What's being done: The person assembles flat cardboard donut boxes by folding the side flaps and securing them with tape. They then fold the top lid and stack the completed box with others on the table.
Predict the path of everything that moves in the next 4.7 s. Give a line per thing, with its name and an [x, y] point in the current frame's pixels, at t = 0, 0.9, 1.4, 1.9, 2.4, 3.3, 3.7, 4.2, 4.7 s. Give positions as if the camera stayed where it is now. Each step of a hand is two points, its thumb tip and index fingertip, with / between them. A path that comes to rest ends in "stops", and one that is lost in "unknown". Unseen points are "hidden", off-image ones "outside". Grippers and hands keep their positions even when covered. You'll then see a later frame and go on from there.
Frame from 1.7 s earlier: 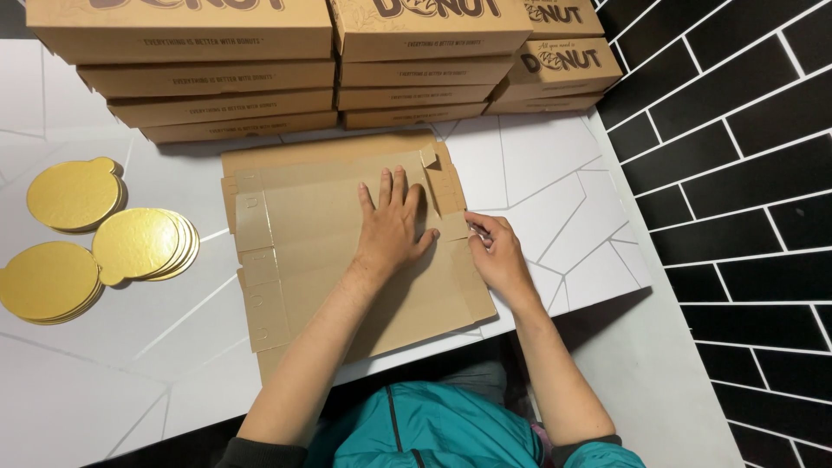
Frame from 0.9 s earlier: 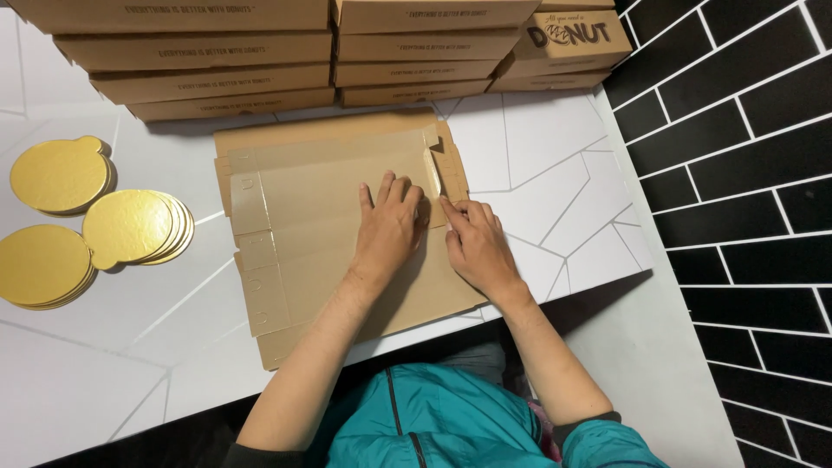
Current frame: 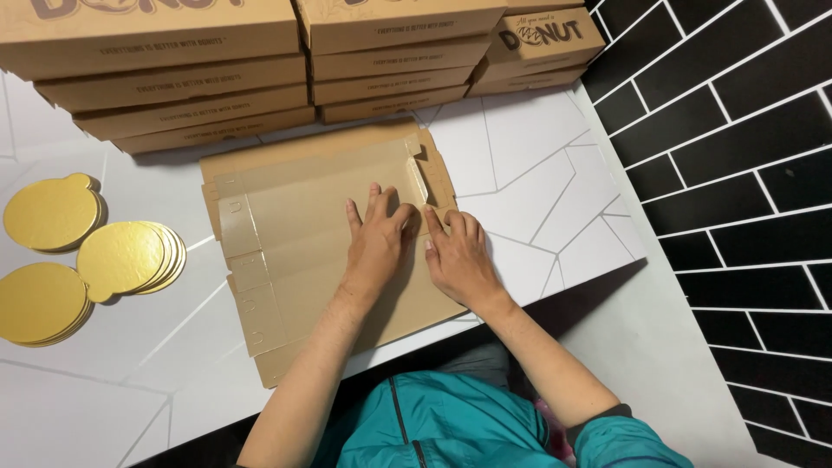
flat brown cardboard donut box blank: [346, 252] [344, 249] [343, 248] [343, 235] stops
left hand: [409, 231]/[412, 223] [410, 230]/[413, 220] [423, 246]/[413, 206] [424, 239]/[420, 212] [428, 257]/[421, 226] [426, 277]/[420, 233] [428, 267]/[421, 240] stops
right hand: [429, 245]/[428, 212] [430, 251]/[430, 220] [470, 261]/[470, 231] [469, 264]/[472, 234] [470, 250]/[465, 221] [425, 277]/[429, 235] [431, 264]/[431, 233] [441, 292]/[439, 259] [435, 266]/[434, 231]

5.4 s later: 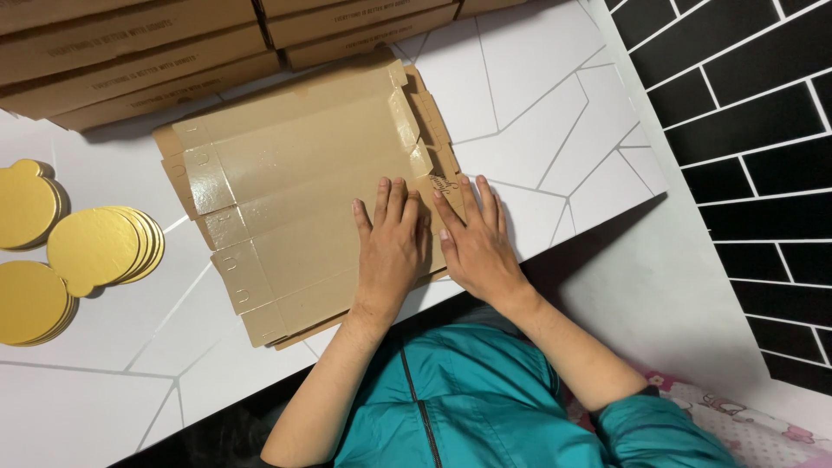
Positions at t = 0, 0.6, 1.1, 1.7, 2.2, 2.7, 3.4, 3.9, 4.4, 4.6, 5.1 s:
flat brown cardboard donut box blank: [324, 203] [324, 200] [324, 200] [323, 200] [322, 200] [321, 199] [322, 199] [323, 199] [330, 199] [333, 204] [312, 222]
left hand: [426, 223]/[416, 194] [427, 245]/[405, 177] [435, 243]/[428, 207] [433, 242]/[439, 210] [435, 245]/[439, 209] [436, 243]/[438, 210] [436, 243]/[438, 210] [437, 242]/[439, 209] [420, 243]/[442, 209] [420, 246]/[440, 208] [252, 166]/[226, 135]
right hand: [443, 234]/[434, 194] [490, 248]/[490, 208] [480, 244]/[484, 209] [442, 273]/[438, 247] [458, 278]/[452, 248] [449, 268]/[445, 235] [452, 261]/[443, 229] [461, 269]/[451, 239] [455, 275]/[475, 247] [467, 249]/[484, 228] [392, 226]/[374, 199]

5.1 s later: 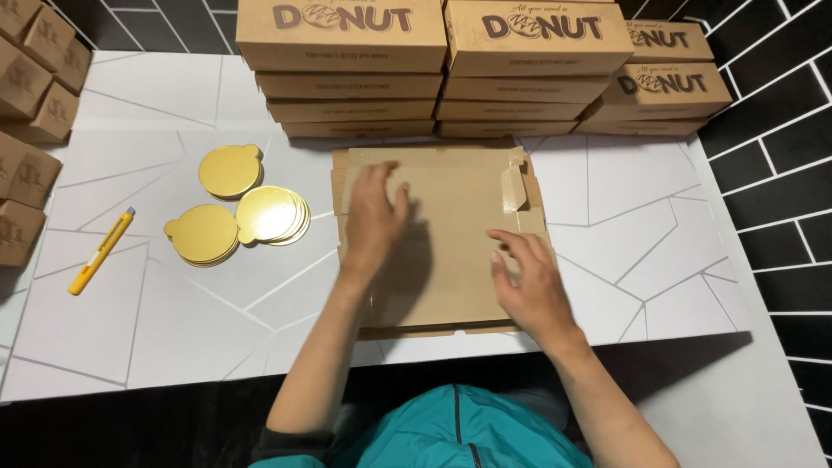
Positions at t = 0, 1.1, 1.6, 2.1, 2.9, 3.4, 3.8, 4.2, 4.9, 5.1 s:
left hand: [403, 187]/[396, 162] [384, 184]/[380, 157] [386, 196]/[374, 167] [381, 201]/[375, 167] [378, 206]/[344, 194] [379, 206]/[352, 182] [393, 218]/[389, 187] [390, 205]/[373, 173] [388, 201]/[372, 176] [388, 216]/[373, 188]
right hand: [496, 258]/[489, 233] [395, 181]/[383, 153] [396, 184]/[386, 156] [396, 182]/[385, 155] [394, 191]/[369, 167] [397, 193]/[382, 176] [406, 198]/[388, 171] [406, 200]/[386, 179] stops

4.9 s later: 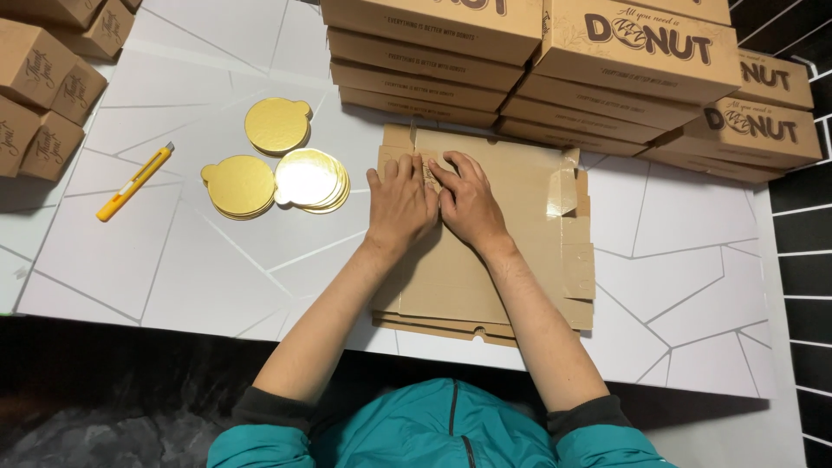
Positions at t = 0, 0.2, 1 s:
left hand: [428, 188]/[415, 157] [425, 205]/[414, 171] [412, 235]/[376, 203]
right hand: [448, 191]/[429, 164] [448, 190]/[430, 163] [433, 209]/[409, 189]

